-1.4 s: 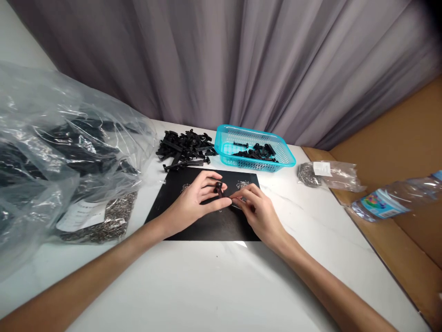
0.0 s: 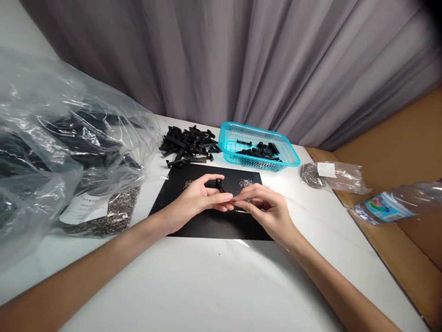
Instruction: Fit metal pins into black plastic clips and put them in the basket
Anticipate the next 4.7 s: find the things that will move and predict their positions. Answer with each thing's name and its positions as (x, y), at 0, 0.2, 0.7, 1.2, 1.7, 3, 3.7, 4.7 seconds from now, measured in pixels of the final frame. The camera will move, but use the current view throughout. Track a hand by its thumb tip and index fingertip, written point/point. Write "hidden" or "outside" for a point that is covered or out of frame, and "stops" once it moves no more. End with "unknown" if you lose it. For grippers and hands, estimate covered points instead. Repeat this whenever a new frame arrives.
black plastic clip: (220, 186) (220, 186) (222, 186) (227, 192) (226, 193) (228, 196) (228, 199) (225, 194)
left hand: (234, 195)/(227, 177) (233, 196)/(227, 175) (233, 202)/(227, 173) (235, 209)/(239, 176) (226, 208)/(237, 178) (224, 208)/(240, 182) (226, 208)/(242, 186) (230, 208)/(236, 180)
right hand: (238, 203)/(234, 202) (238, 203)/(234, 203) (236, 203)/(235, 200) (240, 202)/(236, 201) (234, 210)/(230, 208) (234, 215)/(227, 212) (230, 215)/(232, 211) (240, 200)/(236, 193)

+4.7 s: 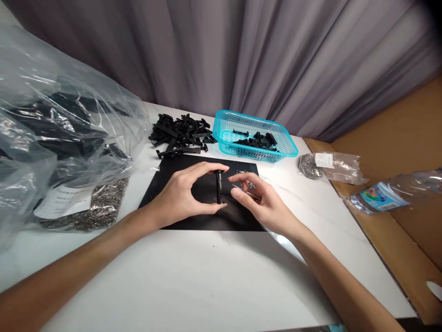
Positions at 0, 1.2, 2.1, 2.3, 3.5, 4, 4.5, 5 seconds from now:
black plastic clip: (218, 186) (219, 185) (218, 189) (220, 183) (216, 181) (217, 182) (218, 187) (225, 197)
thin metal tool with white tip: (244, 190) (239, 190) (250, 183) (252, 184) (262, 188) hidden hidden hidden
left hand: (223, 201)/(229, 171) (229, 205)/(226, 173) (227, 209)/(227, 176) (230, 204)/(227, 170) (229, 198)/(221, 170) (229, 200)/(221, 172) (229, 205)/(224, 174) (229, 217)/(232, 183)
right hand: (233, 192)/(229, 185) (246, 181)/(252, 189) (261, 172)/(265, 180) (258, 174)/(256, 181) (247, 186)/(239, 187) (245, 187)/(236, 182) (250, 190)/(244, 195) (243, 188)/(231, 186)

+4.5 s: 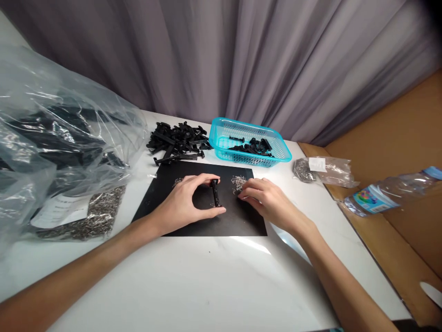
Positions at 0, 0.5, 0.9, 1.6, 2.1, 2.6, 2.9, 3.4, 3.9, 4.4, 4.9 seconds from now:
black plastic clip: (215, 194) (221, 203) (221, 204) (221, 203) (221, 206) stops
left hand: (226, 211)/(221, 181) (226, 223)/(228, 189) (226, 223)/(228, 190) (227, 223)/(227, 189) (226, 225)/(227, 193) (227, 227)/(226, 194) (227, 226)/(227, 194) (225, 224)/(226, 192) (222, 223)/(226, 197) (222, 226)/(226, 199) (225, 227)/(227, 196)
right hand: (246, 196)/(241, 201) (239, 194)/(228, 192) (237, 198)/(231, 196) (235, 195)/(233, 196) (230, 195)/(229, 195) (225, 194)/(225, 195) (226, 194)/(225, 197) (228, 194)/(224, 195) (226, 200)/(220, 204) (228, 201)/(220, 199) (241, 184)/(235, 193)

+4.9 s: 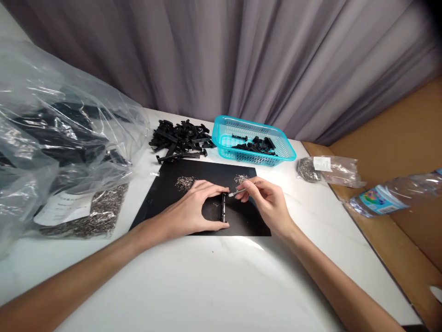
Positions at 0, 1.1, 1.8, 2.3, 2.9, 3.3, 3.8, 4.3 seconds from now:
black plastic clip: (224, 207) (224, 209) (223, 206) (251, 151) (255, 147) hidden hidden hidden
black plastic clip: (168, 159) (168, 159) (168, 159) (166, 158) (164, 157) (163, 157) (189, 174) (213, 181)
left hand: (227, 226)/(230, 194) (227, 229)/(229, 195) (222, 217)/(232, 187) (178, 161)/(185, 160) (166, 160)/(175, 159) (178, 158)/(181, 154) (211, 175)/(201, 181) (217, 184)/(222, 175)
right hand: (244, 182)/(238, 191) (241, 184)/(233, 195) (223, 206)/(223, 213) (249, 157)/(249, 162) (250, 154)/(253, 142) (215, 219)/(207, 203) (230, 198)/(220, 195) (229, 196)/(225, 202)

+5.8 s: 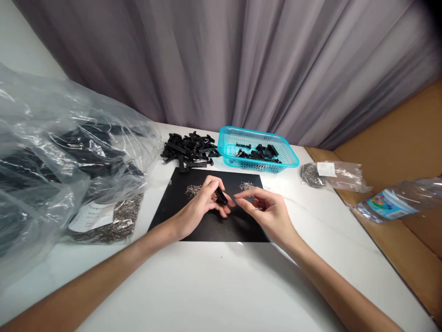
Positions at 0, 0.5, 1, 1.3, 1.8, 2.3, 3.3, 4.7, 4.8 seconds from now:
black plastic clip: (221, 196) (224, 194) (224, 198) (226, 199) (227, 199) (228, 201) (229, 205) (222, 196) (223, 197)
left hand: (218, 178)/(222, 193) (235, 211)/(231, 199) (231, 217)/(228, 183) (230, 215)/(234, 185) (229, 211)/(234, 183) (229, 212)/(235, 186) (228, 212)/(238, 188) (225, 207)/(226, 181) (225, 206)/(226, 181)
right hand: (239, 200)/(236, 201) (240, 198)/(240, 200) (234, 207)/(234, 210) (233, 209)/(232, 212) (232, 210)/(231, 212) (235, 212)/(232, 217) (229, 219)/(235, 212) (239, 202)/(233, 207) (237, 204)/(231, 208)

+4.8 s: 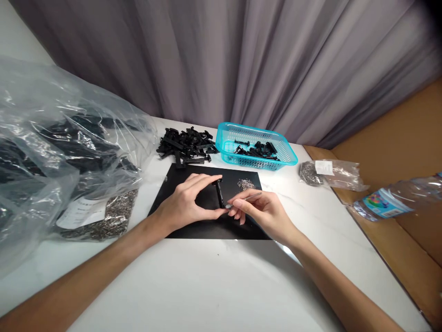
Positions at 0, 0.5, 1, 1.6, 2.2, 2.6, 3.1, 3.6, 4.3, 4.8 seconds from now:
black plastic clip: (220, 194) (217, 196) (221, 197) (221, 198) (222, 199) (224, 200) (224, 198) (224, 201) (227, 209) (229, 212)
thin metal tool with white tip: (231, 206) (229, 208) hidden hidden hidden hidden hidden (258, 197) (258, 198) hidden
left hand: (222, 204)/(223, 178) (219, 206)/(222, 181) (227, 216)/(225, 184) (229, 214)/(225, 184) (229, 215)/(227, 185) (228, 217)/(228, 184) (228, 216)/(227, 185) (229, 218)/(228, 187) (231, 228)/(229, 196) (234, 234)/(229, 201)
right hand: (234, 201)/(228, 206) (230, 203)/(225, 210) (267, 176)/(260, 189) (253, 195)/(248, 199) (248, 200)/(239, 194) (247, 200)/(241, 200) (252, 192)/(247, 196) (253, 198)/(245, 198) (248, 196)/(238, 198) (238, 197)/(236, 200)

